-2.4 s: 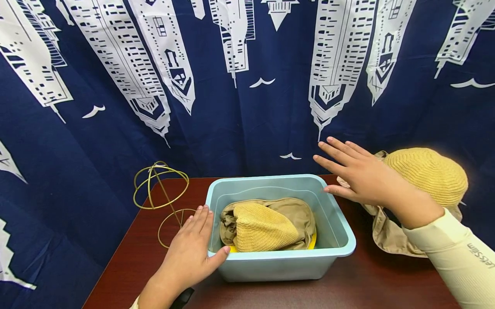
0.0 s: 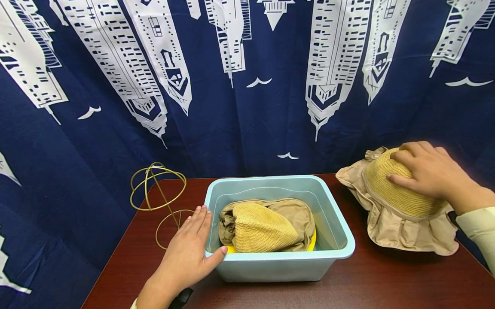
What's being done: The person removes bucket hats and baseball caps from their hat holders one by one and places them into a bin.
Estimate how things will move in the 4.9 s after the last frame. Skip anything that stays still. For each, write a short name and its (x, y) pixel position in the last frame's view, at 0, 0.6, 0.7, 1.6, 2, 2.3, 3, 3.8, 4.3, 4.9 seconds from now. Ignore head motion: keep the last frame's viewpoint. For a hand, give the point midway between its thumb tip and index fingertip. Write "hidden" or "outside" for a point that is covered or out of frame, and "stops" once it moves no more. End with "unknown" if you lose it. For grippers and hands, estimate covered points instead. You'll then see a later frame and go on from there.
yellow knit bucket hat with beige ruffled brim: (405, 194) (408, 190) (408, 189) hidden (369, 159) (342, 149) (279, 157) (269, 180) (275, 186) (275, 187)
right hand: (395, 167) (398, 167) (399, 165) (387, 137) (366, 122) (344, 116) (279, 136) (258, 197) (258, 232) (263, 221)

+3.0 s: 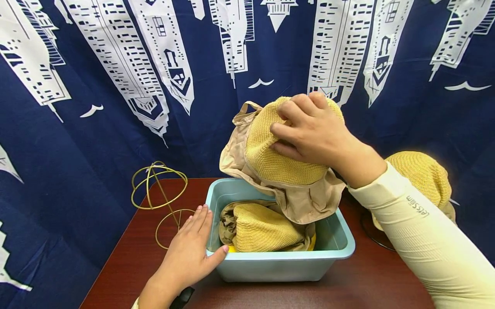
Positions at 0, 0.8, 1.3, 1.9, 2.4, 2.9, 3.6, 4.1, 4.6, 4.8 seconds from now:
yellow knit bucket hat with beige ruffled brim: (285, 156) (273, 180) (278, 186) (278, 187) (272, 193) (271, 194) (271, 195) (267, 210) (267, 205) (268, 204)
right hand: (282, 136) (260, 196) (259, 231) (264, 221) (277, 174) (267, 188) (251, 222) (243, 234) (245, 233) (252, 220)

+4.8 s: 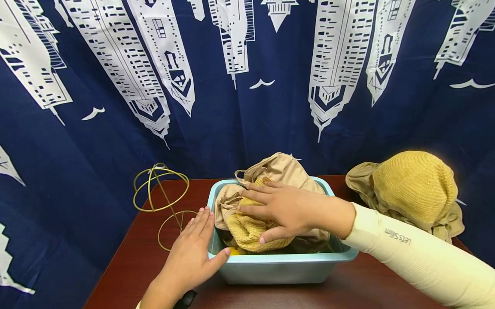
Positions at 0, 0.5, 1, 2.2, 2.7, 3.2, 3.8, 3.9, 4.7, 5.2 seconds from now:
yellow knit bucket hat with beige ruffled brim: (269, 206) (271, 210) (268, 217) (262, 225) (257, 231) (256, 229) (265, 223) stops
yellow knit bucket hat with khaki brim and bow: (411, 192) (411, 192) (411, 192) (411, 192) (411, 192) (411, 192) (411, 192) (411, 192) (411, 192) (401, 197)
right hand: (254, 222) (276, 158) (266, 198) (245, 226) (243, 235) (243, 232) (274, 203) (289, 193) (405, 161) (402, 165)

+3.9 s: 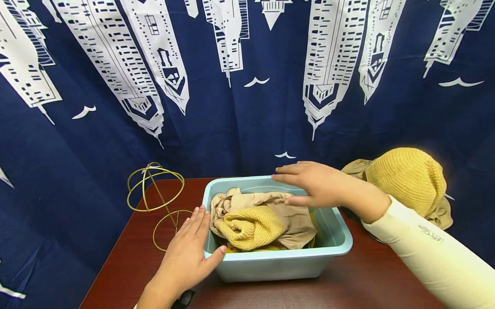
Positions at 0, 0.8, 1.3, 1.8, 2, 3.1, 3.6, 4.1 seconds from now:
yellow knit bucket hat with khaki brim and bow: (405, 182) (405, 182) (394, 192) (397, 188) (398, 188) (406, 177) (413, 166) (421, 150)
right hand: (285, 191) (397, 158) (394, 162) (397, 158) (397, 159) (404, 153) (415, 139) (423, 126)

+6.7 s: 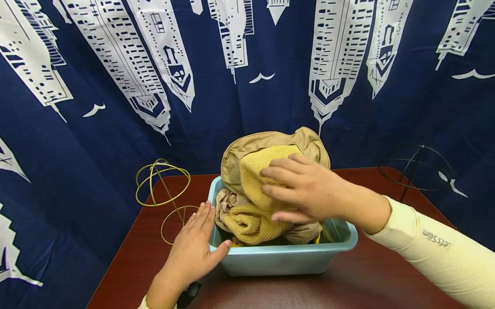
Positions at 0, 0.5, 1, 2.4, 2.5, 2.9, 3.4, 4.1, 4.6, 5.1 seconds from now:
yellow knit bucket hat with khaki brim and bow: (274, 173) (275, 175) (270, 182) hidden hidden hidden hidden hidden (265, 212) (265, 211)
right hand: (271, 199) (295, 143) (285, 153) unknown

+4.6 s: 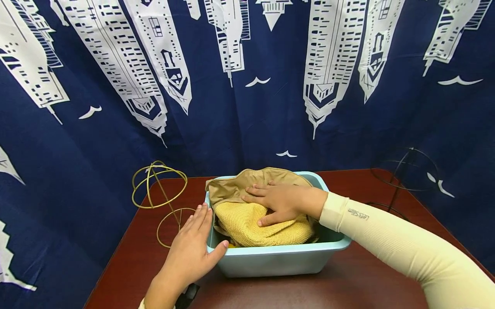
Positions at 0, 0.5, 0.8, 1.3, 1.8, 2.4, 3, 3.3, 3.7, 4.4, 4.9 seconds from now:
yellow knit bucket hat with khaki brim and bow: (261, 213) (262, 211) (264, 213) (264, 212) (269, 207) (272, 205) (269, 210) (266, 216) (266, 216) (263, 217) (262, 220)
right hand: (256, 210) (235, 184) (212, 203) (229, 202) (251, 194) (253, 193) (252, 199) (249, 210) (247, 212) (246, 214) (246, 218)

